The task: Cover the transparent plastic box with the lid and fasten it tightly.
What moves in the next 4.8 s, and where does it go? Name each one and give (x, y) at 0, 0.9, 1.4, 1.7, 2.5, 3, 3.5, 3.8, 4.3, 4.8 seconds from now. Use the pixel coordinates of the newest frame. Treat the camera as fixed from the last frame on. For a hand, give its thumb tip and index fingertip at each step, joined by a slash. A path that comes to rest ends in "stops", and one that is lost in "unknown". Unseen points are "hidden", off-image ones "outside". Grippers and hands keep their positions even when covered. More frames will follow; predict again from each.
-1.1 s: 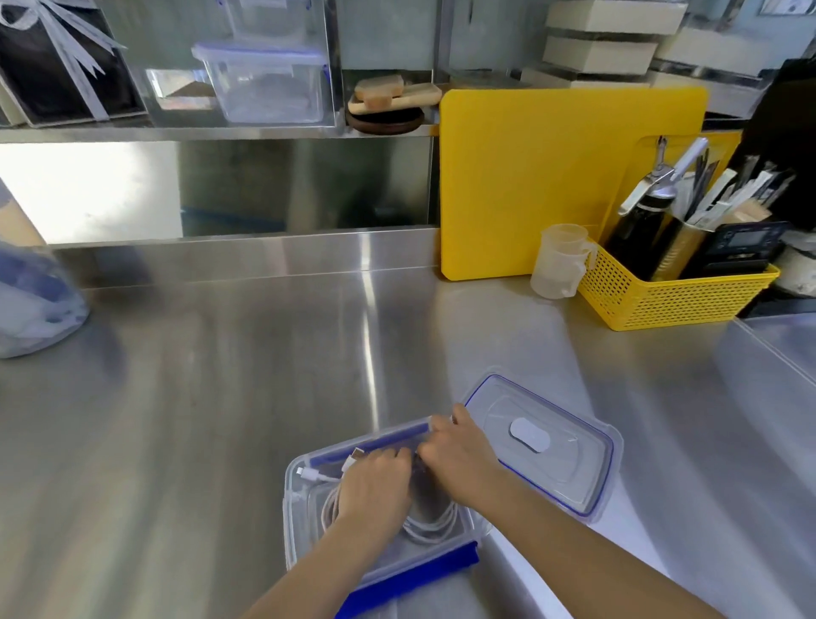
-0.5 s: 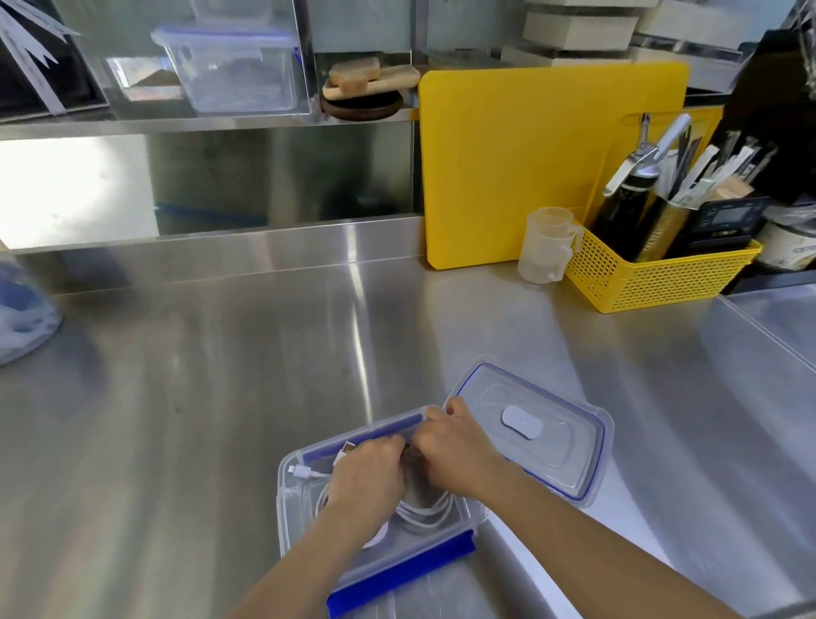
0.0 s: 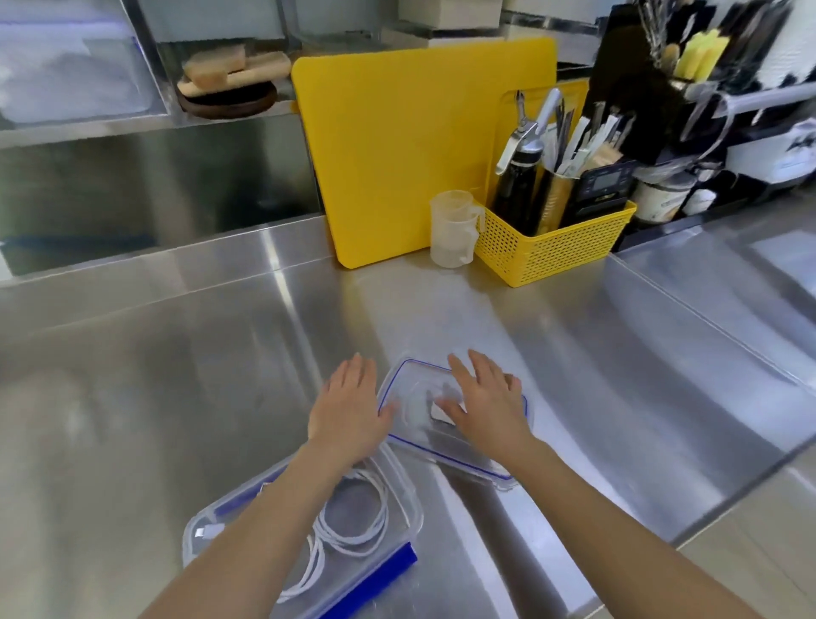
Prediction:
clear plastic lid with blue seal: (449, 419) (357, 363) (283, 508) (294, 524) (300, 524) (306, 526) (309, 526) (308, 524) (304, 521) (308, 515)
clear plastic box with blue latches: (306, 542) (306, 542) (306, 542) (315, 545) (319, 540) (323, 540) (326, 540) (325, 537) (319, 533) (322, 527)
left hand: (394, 394)/(368, 354) (287, 352)/(292, 350) (187, 510)/(189, 487) (207, 530)/(204, 513) (205, 543)/(223, 552) (211, 555)/(213, 544) (219, 505)/(245, 516) (220, 507)/(246, 510) (218, 490)/(222, 476) outside/(347, 551)
right hand: (440, 397)/(453, 358) (437, 342)/(427, 323) (314, 445)/(325, 402) (333, 463)/(339, 428) (337, 463)/(346, 427) (339, 464)/(349, 426) (329, 421)/(331, 447) (327, 426)/(322, 447) (306, 446)/(307, 435) (284, 457)/(285, 437)

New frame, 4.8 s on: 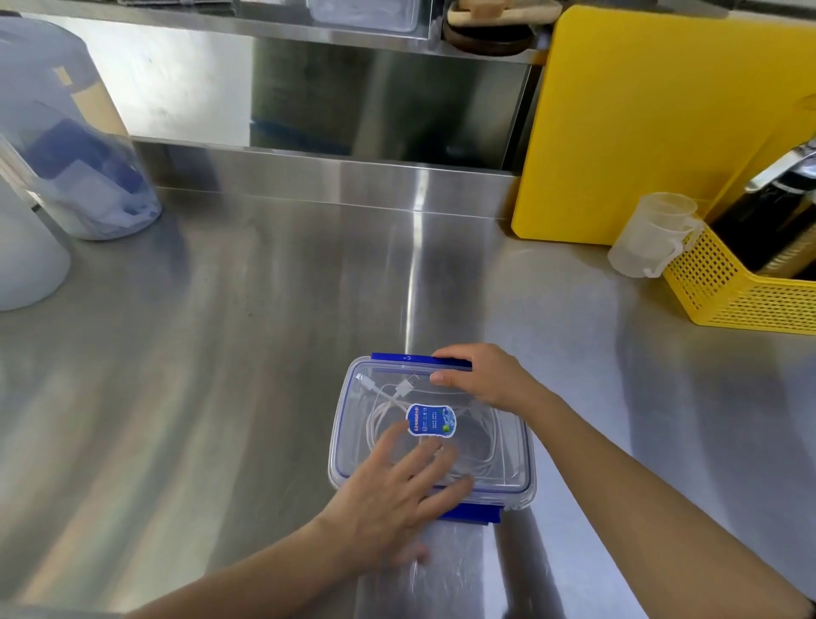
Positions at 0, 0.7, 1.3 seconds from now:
clear plastic lid with blue seal: (432, 428) (432, 423) (432, 411)
clear plastic box with blue latches: (432, 444) (432, 438) (432, 425)
left hand: (431, 552)/(453, 474) (466, 504)/(476, 456) (468, 481)/(482, 442)
right hand: (428, 371)/(429, 357) (408, 365)/(408, 355) (409, 352)/(411, 338)

